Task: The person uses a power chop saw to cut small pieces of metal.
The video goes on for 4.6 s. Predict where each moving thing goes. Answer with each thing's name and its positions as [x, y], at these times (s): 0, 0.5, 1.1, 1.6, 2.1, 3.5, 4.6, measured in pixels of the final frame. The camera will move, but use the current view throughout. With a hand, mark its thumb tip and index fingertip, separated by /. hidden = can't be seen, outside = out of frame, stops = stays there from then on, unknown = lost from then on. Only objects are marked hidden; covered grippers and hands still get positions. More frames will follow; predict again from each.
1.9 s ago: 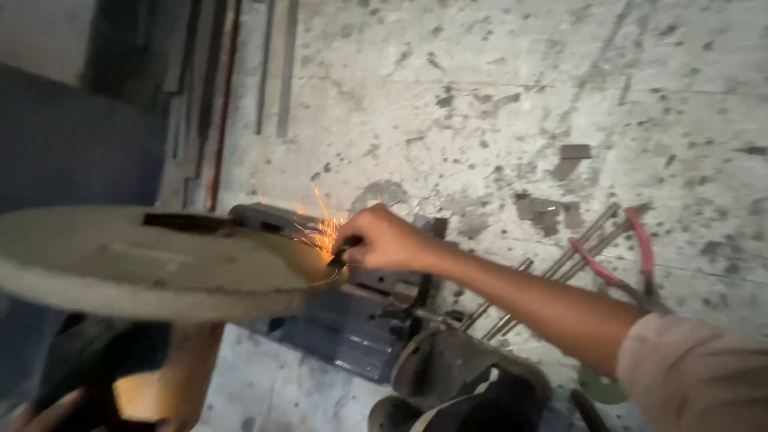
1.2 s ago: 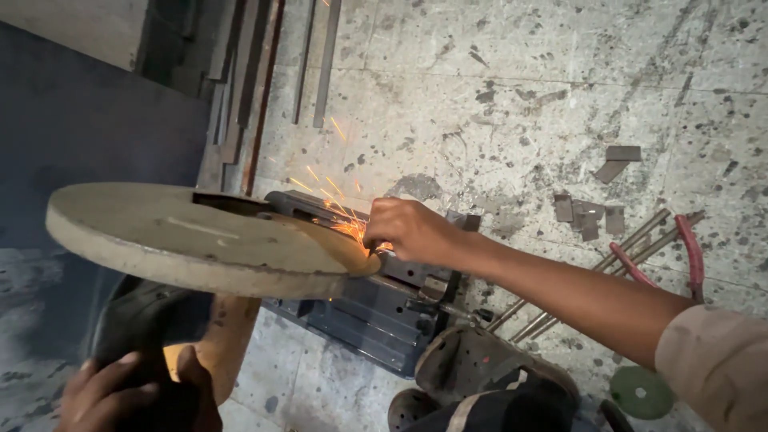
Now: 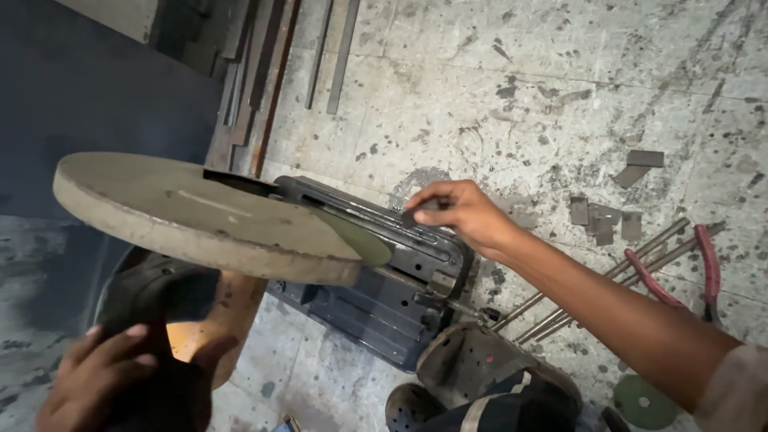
small rectangular metal piece: [412, 216] [379, 231] [378, 234] [379, 234] [380, 236] [398, 241] [416, 207]
left hand: [130, 380]/[146, 363] [111, 387]/[125, 370] [123, 386]/[134, 372] [119, 386]/[132, 360] [124, 390]/[141, 364] [111, 370]/[133, 358] [111, 374]/[134, 360]
right hand: [416, 220]/[410, 208] [381, 222]/[376, 214] [382, 221]/[378, 221] [384, 221]/[382, 226] [385, 222]/[382, 226] [413, 240]/[418, 244] [417, 208]/[419, 207]

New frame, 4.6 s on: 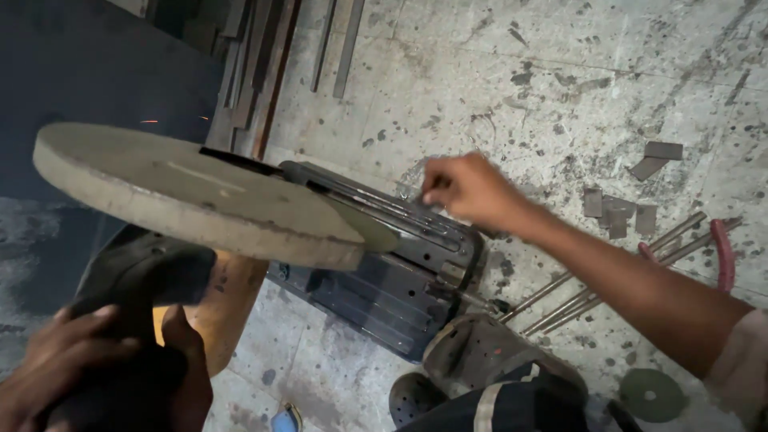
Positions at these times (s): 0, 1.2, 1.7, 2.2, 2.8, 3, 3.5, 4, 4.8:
small rectangular metal piece: [424, 199] [413, 233] [396, 235] [392, 218] [404, 218] [385, 229] stops
chop saw head with round guard and black handle: [202, 198] [206, 210] [217, 218] [213, 217] [195, 222] [212, 217] [206, 223] stops
left hand: [111, 362]/[134, 348] [107, 376]/[129, 354] [107, 419]/[149, 356] [100, 421]/[154, 353] [98, 395]/[120, 363] [172, 350]/[134, 352] [150, 368]/[113, 367] [150, 354]/[95, 371] [207, 339]/[185, 333]
right hand: [425, 200]/[426, 200] [418, 224]/[412, 218] [397, 222]/[395, 213] [397, 206]/[392, 205] [401, 206]/[398, 206] [384, 214]/[383, 214] [385, 214]/[380, 210] [391, 227]/[378, 218] [391, 234]/[383, 222]

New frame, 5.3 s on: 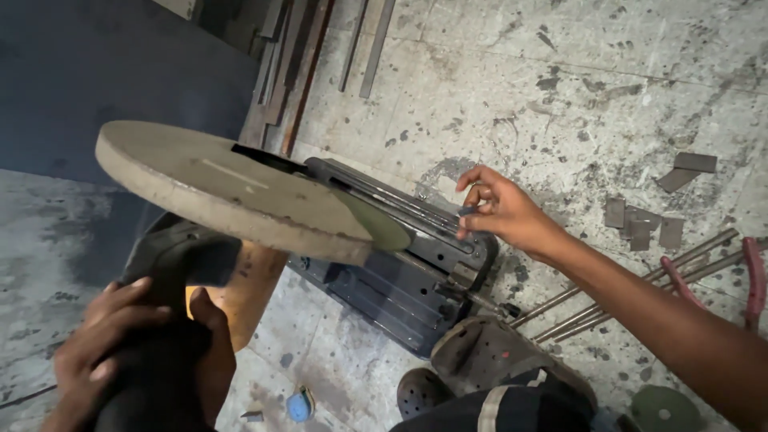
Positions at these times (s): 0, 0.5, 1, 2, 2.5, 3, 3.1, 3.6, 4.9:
small rectangular metal piece: [467, 215] [420, 211] [393, 217] [413, 226] [519, 227] [619, 227] stops
small rectangular metal piece: [509, 215] [509, 215] [509, 215] [509, 215] [509, 215] [517, 216] [514, 217] [473, 208] [386, 212]
chop saw head with round guard and black handle: [236, 193] [232, 197] [231, 194] [235, 194] [229, 185] [224, 178] [221, 179] [224, 181] [232, 190]
left hand: [131, 333]/[152, 312] [190, 301]/[135, 308] [185, 310]/[146, 305] [188, 310]/[138, 318] unknown
right hand: [460, 223]/[457, 197] [422, 217]/[420, 201] [398, 214]/[393, 206] [421, 226]/[416, 218] [611, 216]/[599, 171] [518, 219]/[527, 208] [517, 216]/[524, 208] [488, 206]/[479, 196] [398, 213]/[387, 208]

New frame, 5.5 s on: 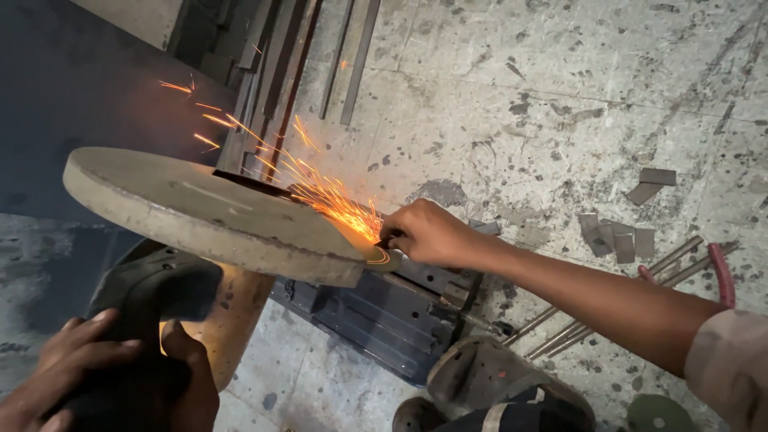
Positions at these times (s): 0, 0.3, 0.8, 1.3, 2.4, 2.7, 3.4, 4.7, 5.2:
small rectangular metal piece: [384, 241] [381, 240] [381, 238] [429, 265] [404, 249] [402, 246] [403, 234] [390, 234] [426, 241]
left hand: [93, 386]/[133, 346] [98, 380]/[135, 346] [84, 389]/[129, 339] [94, 385]/[137, 339] [89, 386]/[129, 342] [93, 380]/[127, 347] [170, 339]/[129, 337] [131, 362]/[120, 334] [90, 367]/[106, 352]
right hand: [396, 245]/[383, 238] [391, 238]/[381, 230] [392, 238]/[386, 229] [436, 260]/[431, 261] [410, 243]/[426, 252] [408, 246]/[425, 259] [401, 229]/[409, 238] [392, 223]/[383, 217] [422, 233]/[412, 229]

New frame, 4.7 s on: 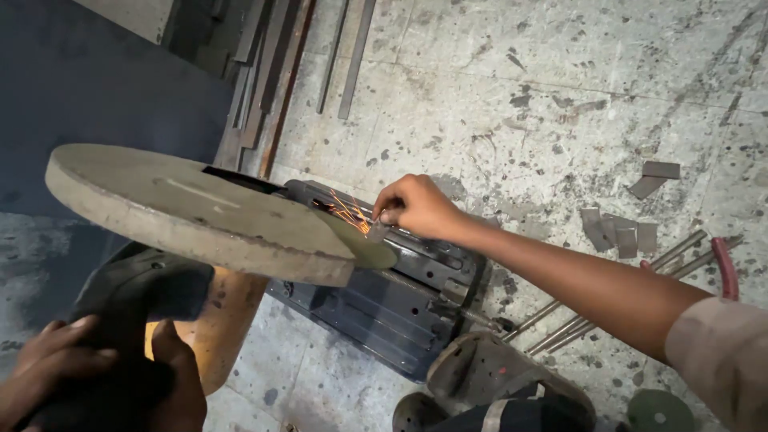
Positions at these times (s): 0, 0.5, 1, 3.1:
small rectangular metal piece: [377, 232] [409, 241] [448, 233] [389, 236]
left hand: [120, 361]/[109, 333] [85, 366]/[100, 352] [118, 334]/[115, 320] [124, 352]/[108, 342]
right hand: [382, 221]/[374, 215] [413, 231]/[403, 227] [449, 239]/[449, 216] [393, 227]/[387, 227]

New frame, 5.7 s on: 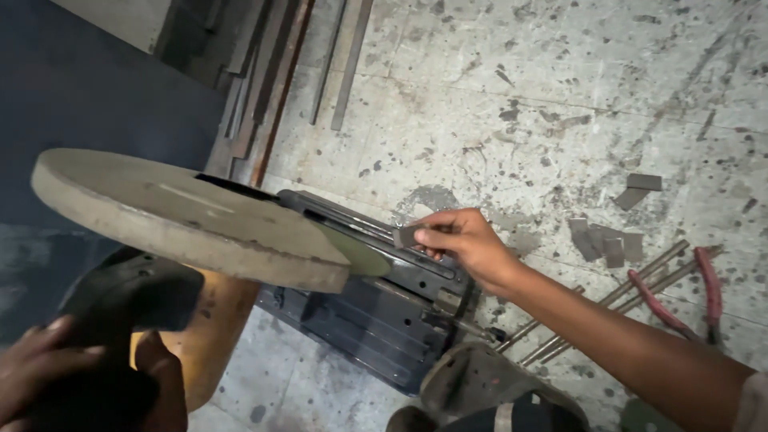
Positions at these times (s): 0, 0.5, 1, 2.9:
small rectangular metal piece: [406, 236] [371, 240] [376, 250] [394, 243]
chop saw head with round guard and black handle: [192, 222] [181, 229] [174, 236] [179, 222]
left hand: [138, 336]/[71, 321] [56, 401]/[68, 375] [49, 404]/[63, 388] [53, 387]/[62, 363]
right hand: [418, 235]/[408, 230] [378, 239]/[374, 229] [390, 244]/[379, 243] [409, 238]/[401, 233]

